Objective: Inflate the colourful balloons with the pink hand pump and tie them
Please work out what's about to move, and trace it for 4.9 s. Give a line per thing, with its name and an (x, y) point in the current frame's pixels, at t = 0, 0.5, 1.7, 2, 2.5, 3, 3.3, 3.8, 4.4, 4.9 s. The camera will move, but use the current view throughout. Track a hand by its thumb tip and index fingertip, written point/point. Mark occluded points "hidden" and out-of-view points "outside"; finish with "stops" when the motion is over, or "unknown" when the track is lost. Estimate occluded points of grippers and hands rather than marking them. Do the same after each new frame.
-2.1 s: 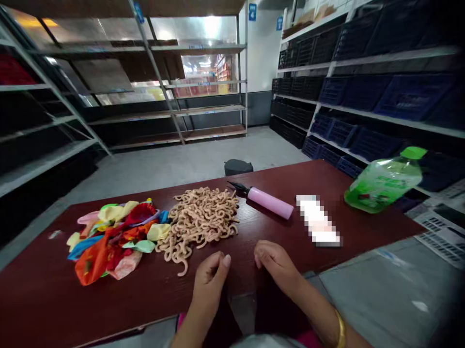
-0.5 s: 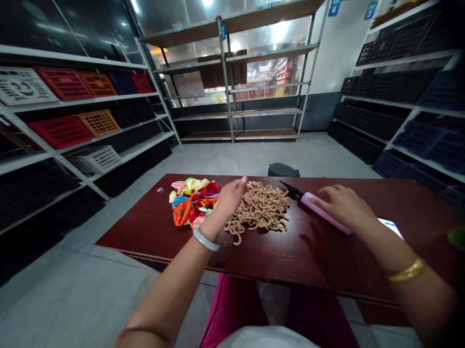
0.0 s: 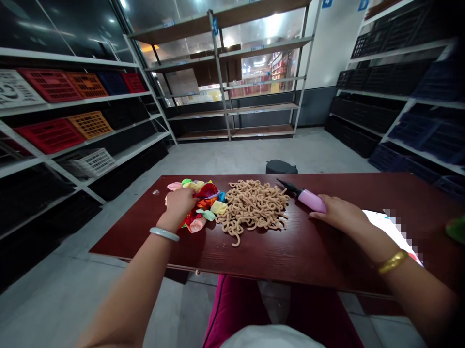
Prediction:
pink hand pump: (312, 201) (314, 186) (271, 193) (272, 192) (273, 191) (273, 191) (271, 192) (267, 196) stops
red Hello Kitty balloon: (207, 190) (187, 170) (223, 171) (230, 171) (232, 167) (231, 166) (230, 168) (184, 156) (216, 167) (170, 165)
left hand: (198, 199)/(193, 199) (181, 171)/(185, 177) (227, 163)/(232, 166) (235, 164)/(240, 167) (244, 165)/(244, 164) (242, 164)/(245, 165) (243, 165)/(246, 168) (204, 157)/(205, 160) (237, 164)/(241, 176) (200, 159)/(200, 169)
right hand: (311, 213)/(319, 200) (314, 196)/(320, 185) (271, 197)/(275, 187) (272, 196)/(276, 187) (272, 196)/(275, 184) (272, 195)/(275, 185) (270, 197)/(273, 185) (271, 203)/(270, 187) stops

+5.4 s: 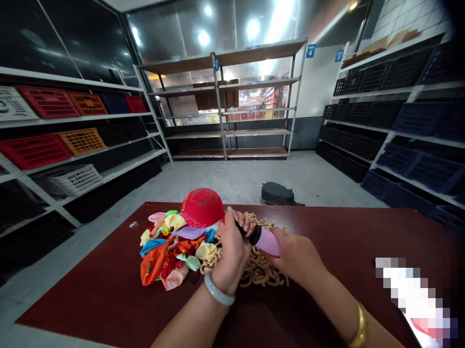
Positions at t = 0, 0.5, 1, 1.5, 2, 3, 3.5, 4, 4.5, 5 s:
red Hello Kitty balloon: (203, 208) (148, 205) (200, 205) (149, 203) (196, 205) (194, 207) (151, 207) (195, 209) (154, 211) (186, 200)
left hand: (237, 207)/(240, 223) (187, 196)/(186, 209) (237, 206)/(238, 221) (194, 197)/(192, 210) (236, 205)/(238, 220) (235, 206)/(236, 221) (200, 199)/(201, 211) (237, 208)/(238, 222) (207, 202)/(206, 214) (231, 207)/(231, 219)
right hand: (266, 250)/(271, 237) (270, 249)/(272, 234) (266, 251)/(269, 238) (269, 253)/(274, 240) (265, 253)/(268, 240) (265, 252)/(268, 237) (276, 249)/(278, 234) (268, 253)/(271, 238) (273, 251)/(276, 236) (266, 253)/(270, 235)

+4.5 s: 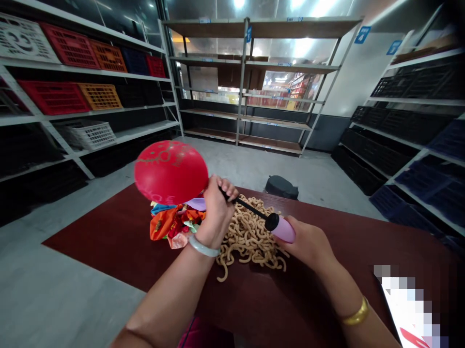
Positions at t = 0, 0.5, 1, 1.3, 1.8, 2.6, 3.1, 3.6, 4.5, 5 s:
red Hello Kitty balloon: (171, 172) (204, 168) (184, 169) (211, 177) (158, 158) (158, 160) (213, 172) (149, 161) (147, 160) (216, 168)
left hand: (223, 175)/(221, 187) (247, 185)/(244, 197) (235, 179)/(230, 188) (260, 192)/(258, 204) (212, 168)/(208, 179) (222, 171)/(215, 180) (261, 193)/(255, 203) (215, 167)/(211, 178) (218, 167)/(212, 179) (261, 193)/(256, 203)

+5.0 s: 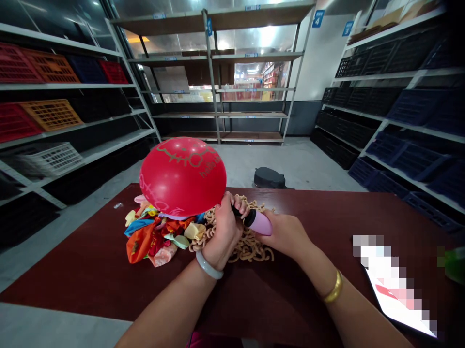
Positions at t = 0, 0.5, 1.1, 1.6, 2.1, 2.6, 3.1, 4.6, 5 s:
pink hand pump: (259, 222) (258, 221) (261, 222) (257, 223) (261, 222) (257, 222) (261, 223) (296, 209) (318, 231)
red Hello Kitty balloon: (183, 177) (92, 190) (181, 179) (96, 184) (181, 176) (85, 192) (170, 181) (180, 159) (264, 172)
left hand: (235, 193)/(233, 204) (182, 177)/(178, 190) (237, 194)/(235, 205) (180, 176)/(177, 188) (237, 193)/(235, 204) (180, 176)/(178, 188) (233, 190)/(233, 203) (228, 186)/(227, 202) (261, 213)/(251, 206)
right hand: (256, 232)/(262, 217) (257, 232)/(262, 218) (259, 232)/(263, 218) (259, 234)/(261, 219) (258, 233)/(262, 218) (258, 235)/(260, 218) (257, 233)/(261, 217) (292, 212)/(297, 199) (259, 228)/(254, 204)

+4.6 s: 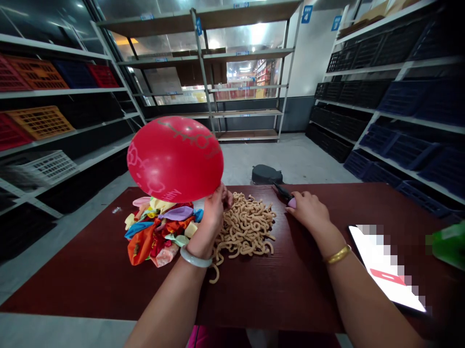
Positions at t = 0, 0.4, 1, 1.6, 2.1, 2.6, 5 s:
pink hand pump: (292, 203) (304, 214) stops
red Hello Kitty balloon: (175, 159) (258, 167) (303, 159) (272, 152) (170, 160) (162, 145) (256, 146)
left hand: (224, 184)/(224, 199) (257, 207)/(248, 201) (268, 210)/(274, 207) (260, 206)/(261, 211) (189, 180)/(190, 185) (184, 178)/(190, 185) (242, 185)/(238, 186)
right hand: (289, 205)/(293, 193) (255, 221)/(250, 199) (270, 205)/(272, 200) (255, 195)/(256, 194) (221, 206)/(220, 207) (212, 204)/(215, 204) (242, 188)/(239, 191)

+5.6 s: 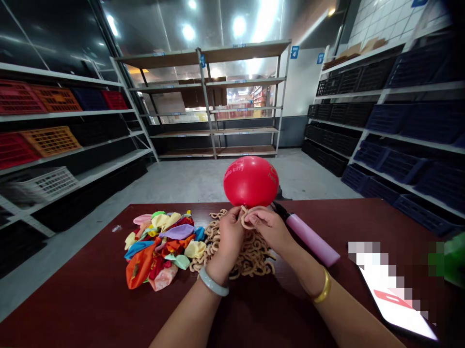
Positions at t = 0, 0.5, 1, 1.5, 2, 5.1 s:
tan plastic S-hook: (247, 218) (253, 220) (258, 225) (253, 224) (252, 228) hidden
left hand: (246, 211)/(250, 211) (253, 220)/(256, 222) (254, 218)/(258, 220) (252, 217)/(255, 219) (253, 220)/(258, 222) (215, 217)/(226, 213)
right hand: (250, 217)/(245, 222) (255, 219)/(256, 219) (261, 214)/(261, 215) (259, 217)/(257, 213) (259, 221)/(254, 221) (187, 207)/(190, 199)

